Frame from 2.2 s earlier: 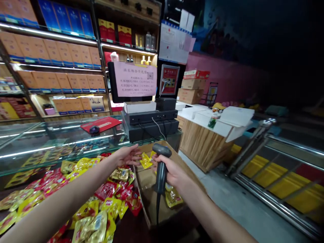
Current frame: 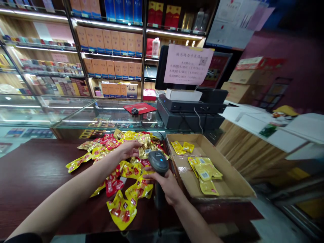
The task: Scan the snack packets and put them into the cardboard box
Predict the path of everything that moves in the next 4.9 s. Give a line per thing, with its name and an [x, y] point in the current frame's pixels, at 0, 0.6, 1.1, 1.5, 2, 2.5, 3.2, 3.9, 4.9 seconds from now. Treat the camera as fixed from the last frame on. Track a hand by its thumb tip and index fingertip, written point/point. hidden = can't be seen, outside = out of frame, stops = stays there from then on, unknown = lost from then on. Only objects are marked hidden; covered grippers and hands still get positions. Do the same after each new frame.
black handheld barcode scanner: [159, 170] [155, 172] [159, 170] [184, 162] [242, 176] [177, 180] [130, 198] hidden [160, 173]
shiny gold snack packet: [145, 145] [143, 145] [144, 150] [158, 159] [184, 166] stops
yellow snack packet with red picture: [122, 211] [122, 211] [122, 211] [122, 211] [122, 211] [122, 211] [124, 206] [144, 177] [144, 158]
left hand: [144, 145]/[141, 143] [145, 145]/[141, 144] [146, 147]/[141, 146] [157, 145]/[160, 152] [196, 145]/[195, 154] [140, 156]/[144, 164] [114, 201]/[118, 195] [144, 172]/[140, 168] [148, 159]/[144, 151]
right hand: [149, 172]/[148, 168] [146, 174]/[148, 176] [150, 172]/[151, 168] [175, 162]/[173, 156] [229, 170]/[225, 165] [170, 185]/[166, 177] [123, 208]/[120, 199] unknown

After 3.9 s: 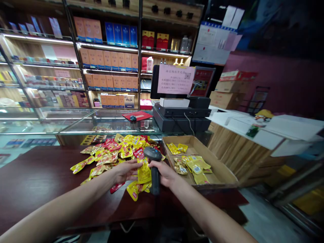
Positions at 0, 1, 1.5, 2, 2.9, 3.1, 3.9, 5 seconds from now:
black handheld barcode scanner: hidden [157, 163] [166, 159] [165, 167] [162, 182] [160, 184] [152, 176] [152, 171]
yellow snack packet with red picture: [144, 171] [143, 156] [151, 161] [187, 157] [187, 171] stops
yellow snack packet with red picture: [136, 189] [136, 189] [136, 189] [136, 189] [136, 189] [141, 182] [138, 171] [144, 143]
left hand: [144, 164]/[141, 163] [147, 155]/[143, 149] [153, 153]/[150, 154] [178, 138]/[184, 150] [141, 184]/[140, 174] [145, 192]/[141, 179] [139, 175]/[138, 173] [146, 147]/[140, 145]

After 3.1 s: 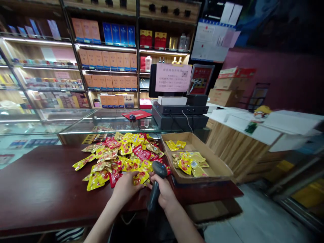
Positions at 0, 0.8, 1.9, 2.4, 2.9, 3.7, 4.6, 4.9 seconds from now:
black handheld barcode scanner: [158, 178] [150, 170] [150, 165] [154, 162] [182, 149] [187, 148] [154, 172] [155, 171]
yellow snack packet with red picture: [141, 177] [137, 167] [143, 140] [143, 141] [165, 146] hidden [189, 151] [189, 151]
yellow snack packet with red picture: [146, 165] [146, 165] [146, 165] [146, 165] [146, 165] [146, 165] [140, 171] [140, 169]
left hand: [143, 185]/[140, 174] [138, 170]/[138, 168] [145, 143]/[139, 142] [146, 144]/[139, 144] [159, 133]/[165, 143] [162, 136]/[166, 144] [142, 163]/[146, 168] [143, 165]/[144, 166]
right hand: [151, 177]/[154, 173] [144, 172]/[143, 165] [142, 167]/[144, 169] [146, 163]/[146, 160] [175, 149]/[174, 145] [181, 148]/[179, 144] [148, 175]/[146, 170] [148, 174]/[146, 169]

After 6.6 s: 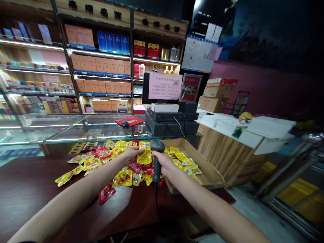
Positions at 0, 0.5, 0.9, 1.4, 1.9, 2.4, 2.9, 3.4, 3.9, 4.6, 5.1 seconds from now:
black handheld barcode scanner: [157, 154] [193, 156] [171, 157] [143, 160] [140, 162] [146, 160] [141, 159] [143, 158] [161, 153] [203, 155] [151, 162]
yellow snack packet with red picture: [144, 153] [176, 159] [175, 161] [173, 164] stops
red snack packet: [136, 167] [136, 167] [136, 167] [132, 164] [132, 161] [133, 154] [132, 153] [133, 152] [149, 154] [175, 162] [195, 168]
left hand: [147, 149]/[146, 151] [168, 137]/[173, 148] [148, 140]/[154, 149] [122, 158]/[126, 163] [134, 161]/[132, 161] [136, 152]/[134, 152] [135, 153]/[135, 151] [136, 153]/[136, 152] [136, 134]/[148, 147] [172, 133]/[182, 148] [125, 146]/[134, 156]
right hand: [151, 155]/[152, 153] [186, 153]/[187, 152] [165, 156]/[166, 155] [136, 161]/[137, 161] [134, 164]/[135, 162] [138, 162]/[138, 159] [133, 160]/[135, 162] [136, 159]/[136, 160] [155, 152]/[156, 152] [196, 151]/[197, 151] [144, 162]/[144, 160]

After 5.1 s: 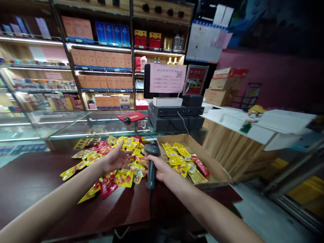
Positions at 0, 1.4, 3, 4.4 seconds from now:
black handheld barcode scanner: [152, 158] [148, 163] [212, 159] [155, 184]
yellow snack packet: [125, 178] [136, 146] [189, 154] [200, 173]
pale gold snack packet: [138, 173] [138, 173] [138, 173] [142, 191]
left hand: [126, 142]/[135, 152] [140, 147]/[137, 147] [177, 130]/[190, 150] [127, 172]/[138, 189]
right hand: [145, 159]/[145, 156] [141, 166]/[142, 165] [203, 158]/[204, 156] [149, 188]/[148, 184]

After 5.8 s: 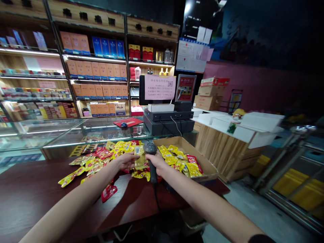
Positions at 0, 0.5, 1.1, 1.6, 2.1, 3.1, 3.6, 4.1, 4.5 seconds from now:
black handheld barcode scanner: [151, 156] [158, 151] [205, 147] [171, 153] [143, 158] [147, 167] [146, 169] [155, 157] [181, 144]
pale gold snack packet: [140, 157] [147, 153] [187, 163] [187, 163] [187, 163] [187, 163] [187, 163] [187, 163] hidden
yellow snack packet: [141, 174] [141, 174] [141, 174] [141, 174] [141, 174] [135, 153] [138, 154] [142, 157] [165, 144]
left hand: [140, 156]/[140, 154] [134, 134]/[147, 145] [174, 127]/[184, 140] [141, 132]/[150, 144] [124, 155]/[132, 161] [135, 154]/[131, 153] [137, 152]/[133, 150] [136, 144]/[139, 151] [155, 126]/[164, 138]
right hand: [144, 159]/[144, 156] [152, 153]/[154, 151] [197, 146]/[201, 147] unknown

